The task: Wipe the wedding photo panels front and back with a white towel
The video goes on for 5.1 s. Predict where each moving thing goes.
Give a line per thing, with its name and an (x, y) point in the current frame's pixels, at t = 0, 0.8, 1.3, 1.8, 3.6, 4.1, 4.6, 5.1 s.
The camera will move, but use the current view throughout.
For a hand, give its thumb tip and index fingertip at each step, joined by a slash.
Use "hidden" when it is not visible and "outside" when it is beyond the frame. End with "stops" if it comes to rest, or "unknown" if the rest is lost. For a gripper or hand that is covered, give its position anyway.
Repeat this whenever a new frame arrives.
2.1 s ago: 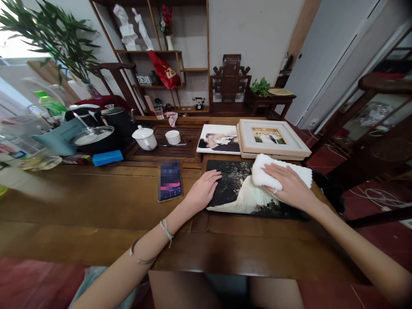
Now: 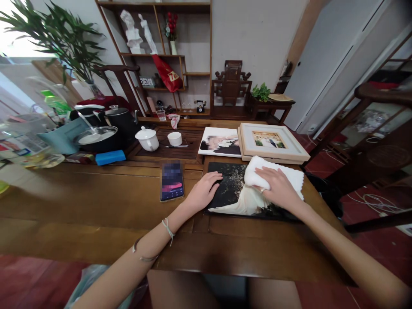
white towel: (274, 177) (264, 184) (235, 169) (278, 179) hidden (306, 215) (298, 204) (291, 196)
dark wedding photo panel with white back and gold stand: (253, 191) (253, 191) (253, 191) (253, 191) hidden (271, 170) (251, 190) (248, 192)
left hand: (219, 183)/(225, 180) (220, 187)/(225, 179) (221, 187)/(228, 185) (217, 181)/(214, 170) (226, 183)/(226, 178) (218, 173)/(219, 172) (214, 173)/(214, 176) (213, 175)/(214, 178)
right hand: (257, 185)/(253, 173) (248, 188)/(243, 180) (224, 171)/(220, 169) (262, 178)/(256, 173) unknown

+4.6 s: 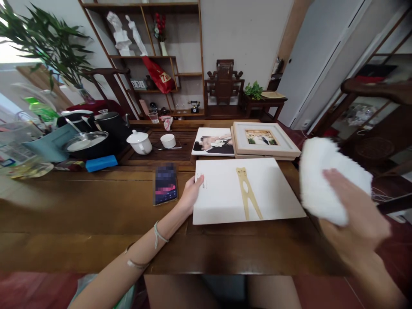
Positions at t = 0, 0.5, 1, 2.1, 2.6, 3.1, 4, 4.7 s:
white towel: (288, 201) (281, 192) (280, 190) (273, 175) (285, 203) (271, 178) (279, 192) (248, 170)
left hand: (206, 174)/(207, 177) (206, 176)/(207, 179) (216, 191)/(205, 171) (216, 191)/(217, 179) stops

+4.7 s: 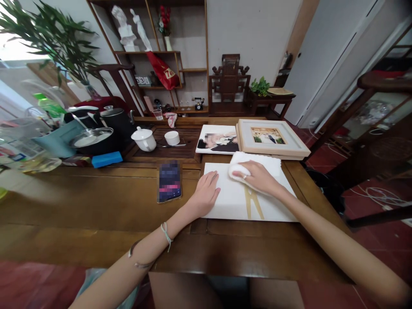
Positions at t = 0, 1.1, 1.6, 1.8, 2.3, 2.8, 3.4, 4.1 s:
white towel: (254, 169) (225, 167) (243, 180) (243, 213) (241, 177) (250, 179) (260, 210) (284, 186)
right hand: (234, 172)/(235, 174) (211, 166)/(212, 169) (233, 196)/(224, 190) (229, 233)/(214, 213) (230, 194)/(221, 181) (247, 195)/(228, 181) (263, 231)/(233, 213) (281, 201)/(261, 184)

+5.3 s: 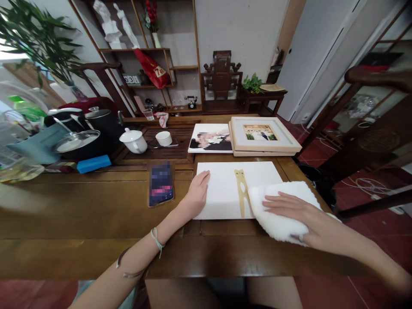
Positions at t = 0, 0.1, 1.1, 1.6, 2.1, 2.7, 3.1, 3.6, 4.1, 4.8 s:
white towel: (288, 210) (280, 194) (275, 191) (266, 195) (236, 178) (240, 179) (213, 168) (263, 172) (276, 190) (272, 216)
right hand: (290, 226)/(263, 210) (276, 210)/(259, 194) (267, 196)/(253, 181) (264, 217)/(237, 196) (231, 195)/(220, 182) (229, 190)/(221, 182) (202, 169)/(200, 171) (257, 180)/(246, 171) (267, 205)/(253, 187) (280, 236)/(245, 216)

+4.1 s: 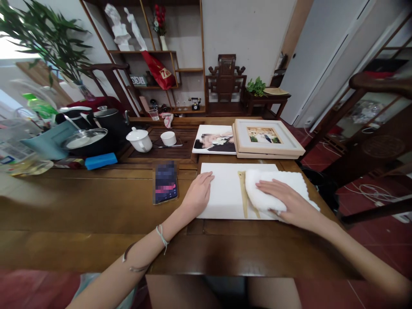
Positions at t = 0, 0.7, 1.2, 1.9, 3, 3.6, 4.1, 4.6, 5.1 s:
white towel: (279, 191) (275, 217) (256, 176) (247, 172) (230, 217) (226, 172) (243, 169) (269, 205) (271, 171)
right hand: (270, 206)/(256, 188) (282, 237)/(248, 216) (251, 191)/(233, 177) (237, 185)/(226, 172) (217, 235)/(205, 211) (214, 168)/(215, 172) (236, 173)/(232, 174) (276, 223)/(248, 206) (259, 182)/(252, 167)

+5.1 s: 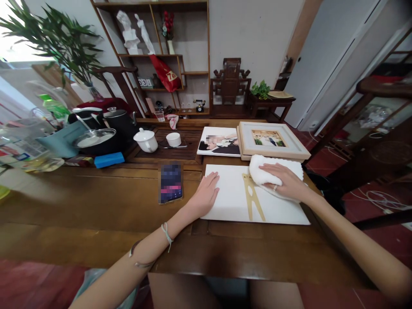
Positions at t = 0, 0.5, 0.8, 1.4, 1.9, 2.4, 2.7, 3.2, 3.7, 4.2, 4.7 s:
white towel: (276, 174) (295, 219) (280, 181) (295, 218) (277, 181) (291, 211) (273, 177) (295, 217) (275, 173) (299, 222) (267, 175)
right hand: (264, 185)/(257, 170) (295, 237)/(273, 218) (271, 190)/(262, 173) (293, 234)/(272, 211) (267, 188)/(259, 174) (284, 215)/(269, 194) (263, 179)/(256, 167) (304, 238)/(267, 212) (268, 182)/(256, 169) (312, 246)/(272, 219) (258, 184)/(247, 170)

